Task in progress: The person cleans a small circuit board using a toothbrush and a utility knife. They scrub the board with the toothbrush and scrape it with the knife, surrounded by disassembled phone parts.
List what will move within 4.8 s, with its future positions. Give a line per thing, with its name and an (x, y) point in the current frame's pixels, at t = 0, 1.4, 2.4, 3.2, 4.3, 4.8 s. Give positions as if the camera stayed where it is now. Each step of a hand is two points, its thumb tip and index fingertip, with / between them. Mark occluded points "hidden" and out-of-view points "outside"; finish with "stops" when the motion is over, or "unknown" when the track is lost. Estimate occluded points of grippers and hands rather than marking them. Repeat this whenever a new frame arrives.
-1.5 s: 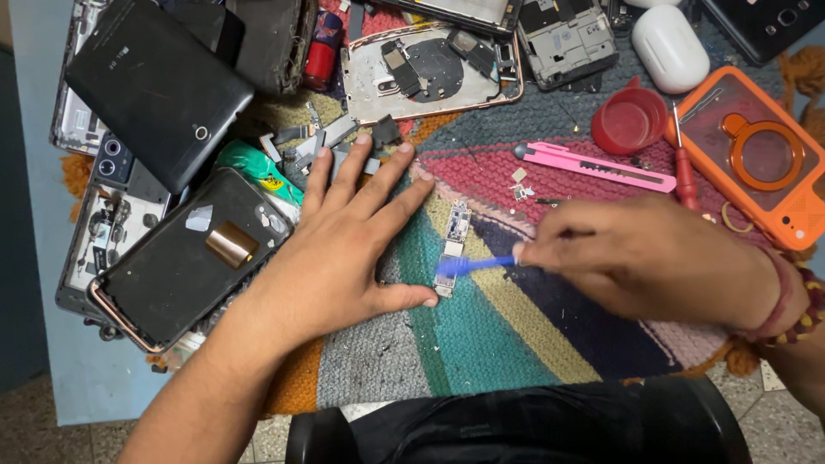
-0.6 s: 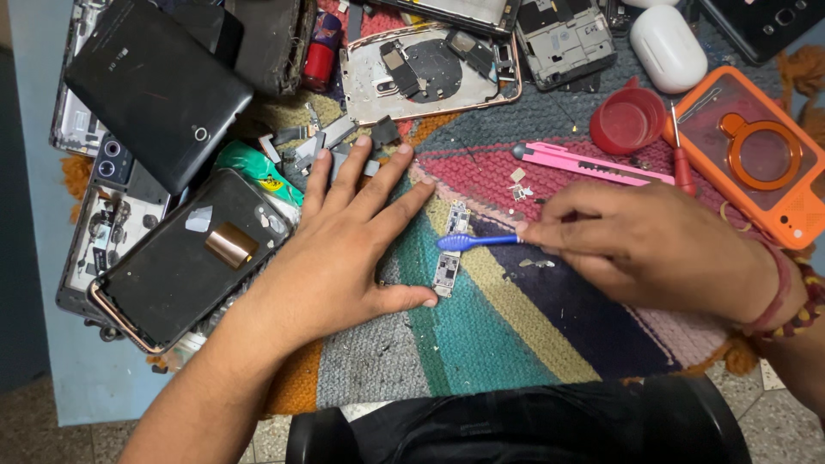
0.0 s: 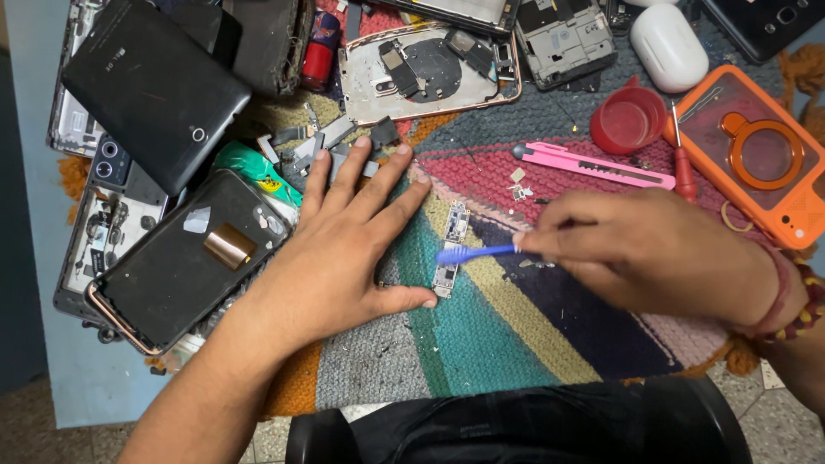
blue and pink toothbrush: (496, 250) (496, 233) (499, 230) (497, 258) (503, 239) (501, 261)
left hand: (432, 307)/(423, 182) (432, 309)/(423, 183) (433, 309)/(422, 179) (432, 309)/(419, 177) (432, 309)/(412, 169) (436, 307)/(429, 186)

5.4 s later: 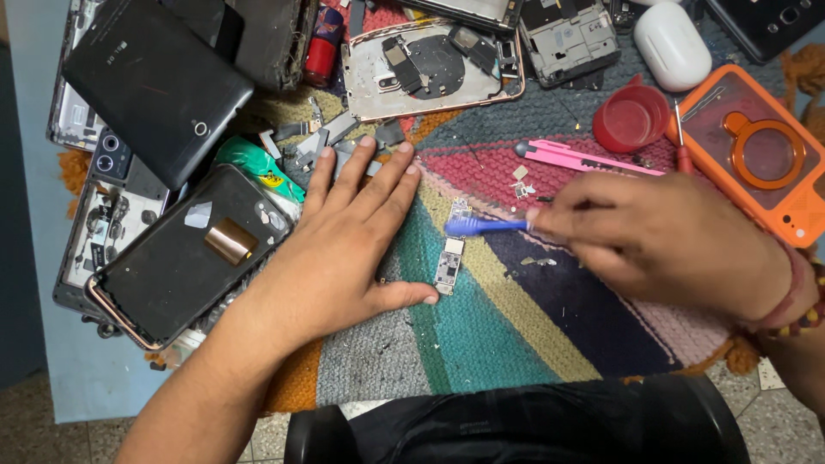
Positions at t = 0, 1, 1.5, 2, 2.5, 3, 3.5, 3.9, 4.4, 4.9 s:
blue and pink toothbrush: (505, 226) (493, 237) (496, 222) (501, 210) (500, 224) (501, 240) (509, 218) (505, 241) (511, 212) (507, 236)
right hand: (569, 250)/(535, 234) (563, 251)/(519, 233) (559, 249)/(524, 230) (572, 238)/(530, 217) (571, 245)/(537, 226) (563, 253)/(529, 235) (579, 246)/(539, 228) (574, 249)/(540, 235) (573, 239)/(539, 216) (573, 246)/(537, 231)

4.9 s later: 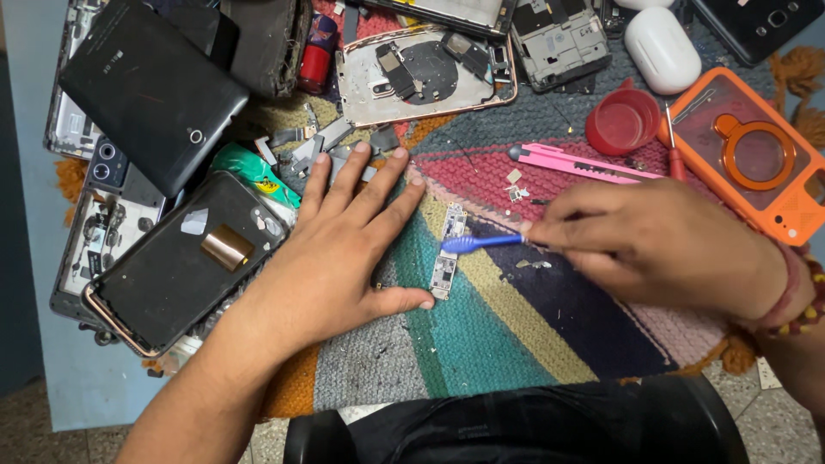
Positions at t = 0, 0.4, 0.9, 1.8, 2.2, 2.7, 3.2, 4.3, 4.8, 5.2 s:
blue and pink toothbrush: (501, 240) (504, 218) (498, 250) (504, 219) (500, 245) (489, 286) (497, 242) (500, 229) (498, 249) (491, 253)
right hand: (566, 249)/(531, 234) (572, 243)/(540, 224) (565, 257)/(530, 243) (571, 242)/(536, 225) (568, 262)/(531, 249) (550, 288)/(516, 278) (560, 262)/(524, 248) (557, 249)/(529, 238) (562, 257)/(526, 248) (556, 266)/(522, 256)

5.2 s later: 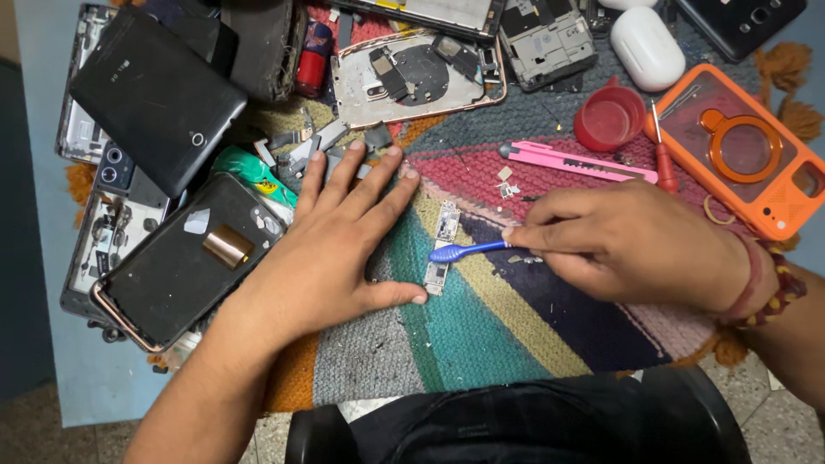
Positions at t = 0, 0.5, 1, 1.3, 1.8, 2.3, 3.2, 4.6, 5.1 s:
blue and pink toothbrush: (486, 247) (487, 248) (491, 251) (485, 250) (487, 249) (488, 252) (489, 234) (504, 248) (494, 257)
small narrow circuit board: (442, 247) (442, 247) (442, 247) (442, 247) (442, 247) (442, 247) (442, 247) hidden (441, 272)
left hand: (422, 305)/(413, 175) (386, 422)/(414, 334) (337, 383)/(327, 351) (334, 322)/(317, 303) (328, 312)/(310, 299) (330, 339)/(316, 321) (450, 316)/(409, 268) unknown
right hand: (549, 259)/(516, 249) (552, 259)/(514, 245) (555, 262)/(520, 248) (555, 261)/(518, 249) (554, 260)/(518, 248) (557, 264)/(520, 251) (552, 247)/(522, 230) (576, 258)/(533, 243) (565, 264)/(524, 249)

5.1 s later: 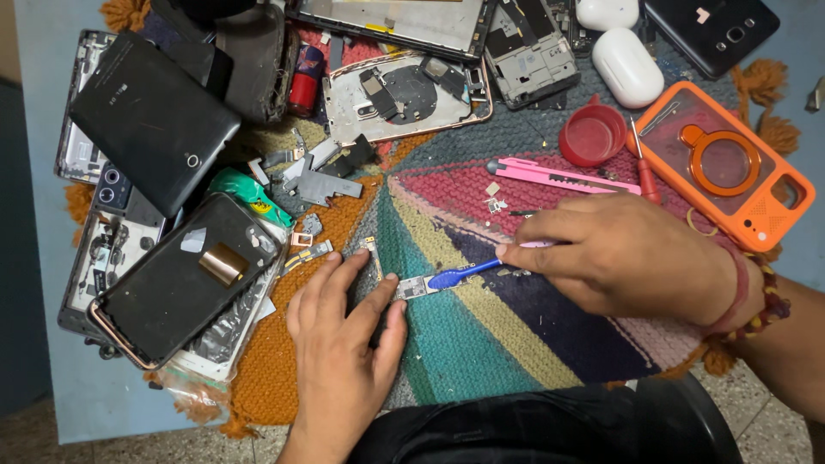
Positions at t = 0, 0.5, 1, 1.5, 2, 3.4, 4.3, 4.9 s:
right hand: (550, 272)/(510, 259) (553, 270)/(516, 258) (537, 278)/(501, 262) (534, 279)/(499, 266) (531, 279)/(495, 263) (549, 269)/(515, 257) (555, 268)/(520, 252) (543, 272)/(510, 258)

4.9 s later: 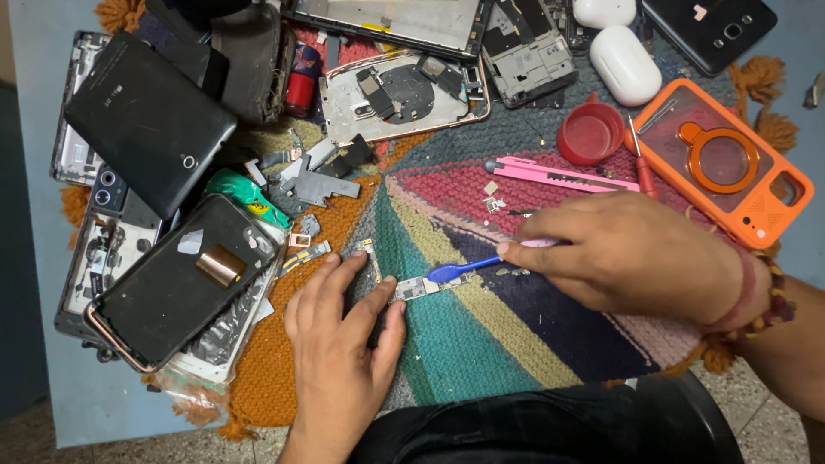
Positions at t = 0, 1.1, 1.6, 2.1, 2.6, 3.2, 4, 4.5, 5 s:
blue and pink toothbrush: (483, 263) (500, 254) (502, 252) (498, 255) (499, 254) (487, 242) (493, 240) (477, 260) (470, 235)
small narrow circuit board: (431, 284) (431, 283) (432, 283) (432, 283) (433, 285) (424, 275) (424, 267) stops
left hand: (401, 312)/(391, 283) (401, 312)/(391, 283) (402, 312)/(391, 283) (402, 312)/(391, 282) (405, 316)/(391, 288) (416, 318)/(393, 299) (416, 324)/(412, 306) (415, 340)/(422, 313) (414, 339)/(422, 314)
right hand: (544, 272)/(511, 258) (560, 265)/(523, 246) (567, 263)/(531, 245) (556, 267)/(524, 250) (570, 260)/(535, 244) (551, 256)/(518, 240) (550, 251)/(520, 238) (542, 262)/(505, 249) (536, 254)/(500, 243)

